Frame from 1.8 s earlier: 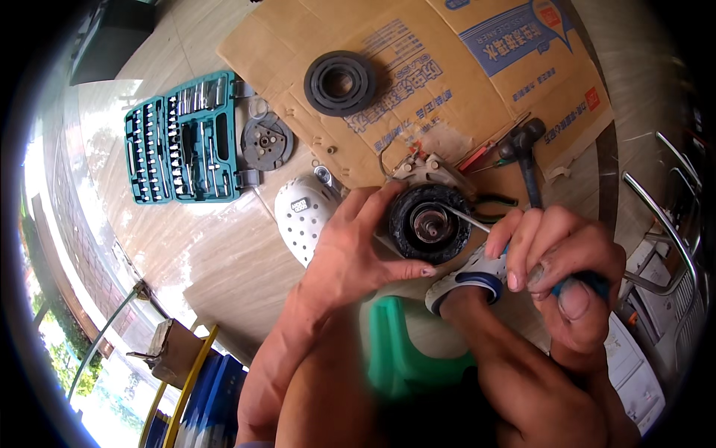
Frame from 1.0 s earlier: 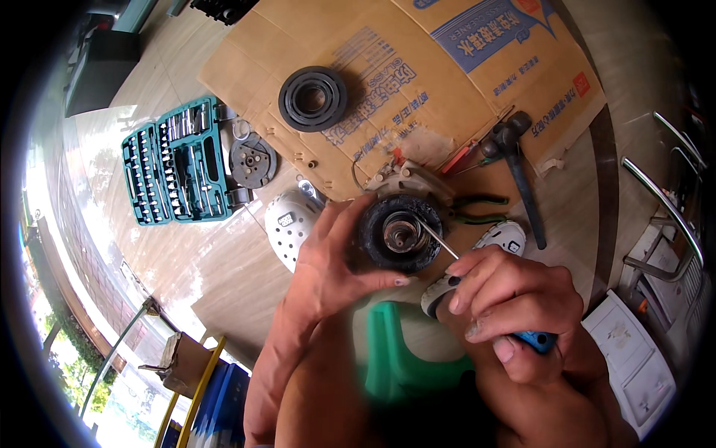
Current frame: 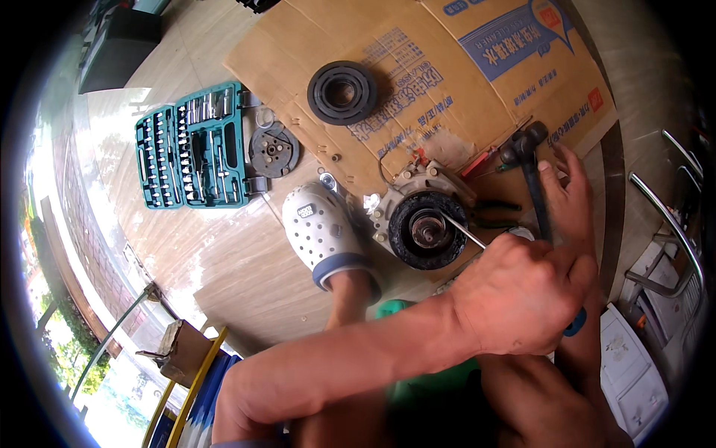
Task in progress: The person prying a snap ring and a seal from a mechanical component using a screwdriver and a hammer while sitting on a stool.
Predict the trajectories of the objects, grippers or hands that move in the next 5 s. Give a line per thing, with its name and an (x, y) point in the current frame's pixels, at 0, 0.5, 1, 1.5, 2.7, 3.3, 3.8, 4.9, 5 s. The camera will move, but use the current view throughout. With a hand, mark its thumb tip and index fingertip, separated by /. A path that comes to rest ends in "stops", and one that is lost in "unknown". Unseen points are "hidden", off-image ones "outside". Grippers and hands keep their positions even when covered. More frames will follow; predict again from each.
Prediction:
blue-handled screwdriver: (503, 261) (503, 260) (511, 252) (509, 254) (521, 251) (519, 249) (522, 249) (521, 245) (524, 242)
black ball-peen hammer: (530, 168) (526, 166) (543, 162) (657, 302) (641, 349) (638, 340) (639, 351) (632, 308) (636, 301)
left hand: (552, 305)/(565, 282) (551, 302)/(566, 276) (561, 283)/(567, 256) (554, 277)/(557, 266) (555, 276)/(563, 255) (556, 276)/(560, 249) (553, 279)/(560, 250) (556, 269)/(561, 241) (556, 271)/(563, 243)
right hand: (546, 165)/(554, 143) (518, 171)/(530, 159) (529, 167)/(535, 169) (674, 324)/(655, 269) (642, 383)/(641, 322) (639, 372)/(633, 313) (655, 363)/(644, 324) (630, 318)/(628, 298) (628, 317)/(627, 302)

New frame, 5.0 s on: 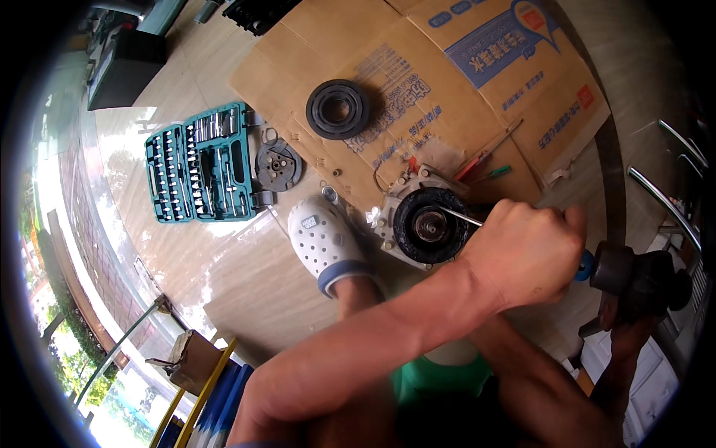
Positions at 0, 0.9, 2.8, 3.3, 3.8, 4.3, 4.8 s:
blue-handled screwdriver: (510, 237) (519, 229) (497, 253) (497, 240) (512, 230) stops
black ball-peen hammer: (635, 287) (652, 308) (600, 250) (622, 260) (653, 281) (659, 293) (653, 288)
left hand: (545, 263)/(549, 235) (556, 256)/(558, 227) (548, 280)/(547, 254) (556, 244)/(550, 227) (554, 226)/(553, 218) (550, 226)/(549, 220) (556, 232)/(549, 221)
right hand: (628, 303)/(626, 289) (660, 331)/(639, 286) (591, 264)/(583, 245) (613, 270)/(599, 250) (683, 301)/(660, 257) (653, 293)/(664, 259) (688, 292)/(664, 236)

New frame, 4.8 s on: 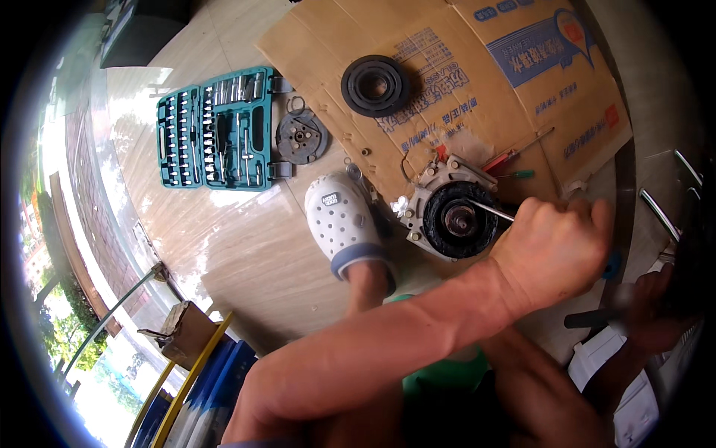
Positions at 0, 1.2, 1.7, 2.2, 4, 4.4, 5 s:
blue-handled screwdriver: (541, 233) (543, 226) (550, 221) (526, 218) (396, 152) (397, 152) (405, 156)
black ball-peen hammer: (654, 308) (651, 309) (649, 308) (642, 278) (539, 159) stops
metal compressor with black ring coil: (458, 214) (458, 214) (458, 214) (458, 214) (458, 214) (458, 214) (449, 227)
left hand: (582, 240)/(578, 229) (590, 241)/(587, 227) (594, 236)/(592, 220) (566, 220)/(565, 199) (372, 122)/(398, 142) (411, 154)/(412, 165) (473, 249)/(442, 156)
right hand: (684, 318)/(670, 261) (675, 332)/(664, 276) unknown

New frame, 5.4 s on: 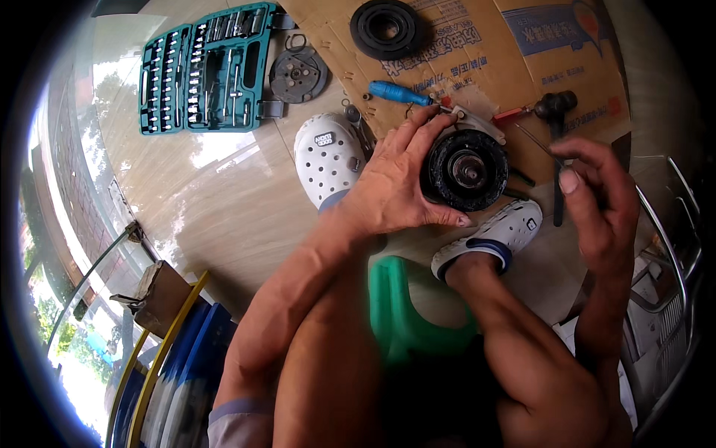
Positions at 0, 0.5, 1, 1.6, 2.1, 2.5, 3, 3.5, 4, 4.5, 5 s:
small green-handled screwdriver: (556, 156) (521, 165) (511, 156) (522, 170) (511, 172) (516, 178) (509, 171) (514, 173) (508, 166) (500, 171) (516, 162)
left hand: (462, 226)/(448, 115) (462, 223)/(450, 120) (458, 215)/(450, 125) (444, 209)/(438, 128) (440, 201)/(435, 123) (439, 203)/(432, 126) (421, 191)/(399, 119) (418, 206)/(393, 184) (420, 207)/(394, 184) (419, 205)/(394, 182) (418, 205)/(397, 175)
right hand: (569, 173)/(555, 146) (519, 168)/(513, 162) (497, 153)/(493, 145) (524, 167)/(521, 154) (508, 165)/(514, 157) (509, 168)/(516, 162) (506, 164)/(509, 158) (508, 164)/(512, 160) (507, 159)/(514, 158) (493, 162)/(502, 165) (514, 152)/(521, 143)

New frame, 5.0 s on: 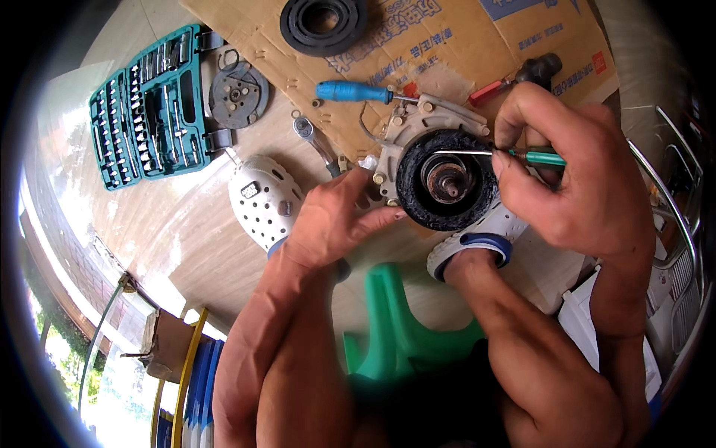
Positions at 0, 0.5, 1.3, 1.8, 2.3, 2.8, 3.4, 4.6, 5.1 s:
small green-handled screwdriver: (509, 156) (499, 153) (488, 180) (479, 180) (475, 177) (502, 166) (483, 176) (532, 174) (547, 190)
right hand: (508, 152)/(517, 142) (493, 153)/(506, 142) (488, 178)/(499, 180) (488, 182)/(498, 188) (479, 184)/(491, 188) (497, 162)/(507, 157) (483, 177)/(498, 178) (540, 182)/(542, 161) (544, 201)/(553, 177)

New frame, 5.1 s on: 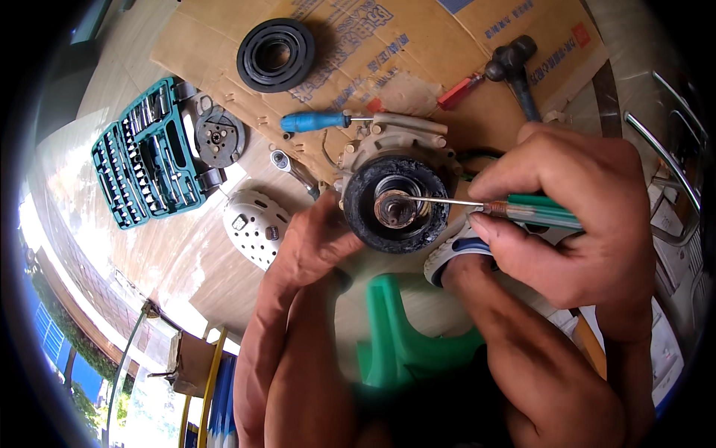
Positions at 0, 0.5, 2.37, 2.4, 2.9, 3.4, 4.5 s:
small green-handled screwdriver: (492, 207) (453, 210) (428, 205) (430, 205) (433, 199) (433, 199) (425, 203)
metal compressor with black ring coil: (396, 196) (405, 191) (408, 187) (411, 186) (406, 189) stops
right hand: (494, 217)/(494, 194) (472, 225)/(457, 195) (451, 242)/(435, 208) (451, 241)/(436, 209) (453, 224)/(443, 202) (458, 226)/(443, 200) (445, 250)/(436, 205)

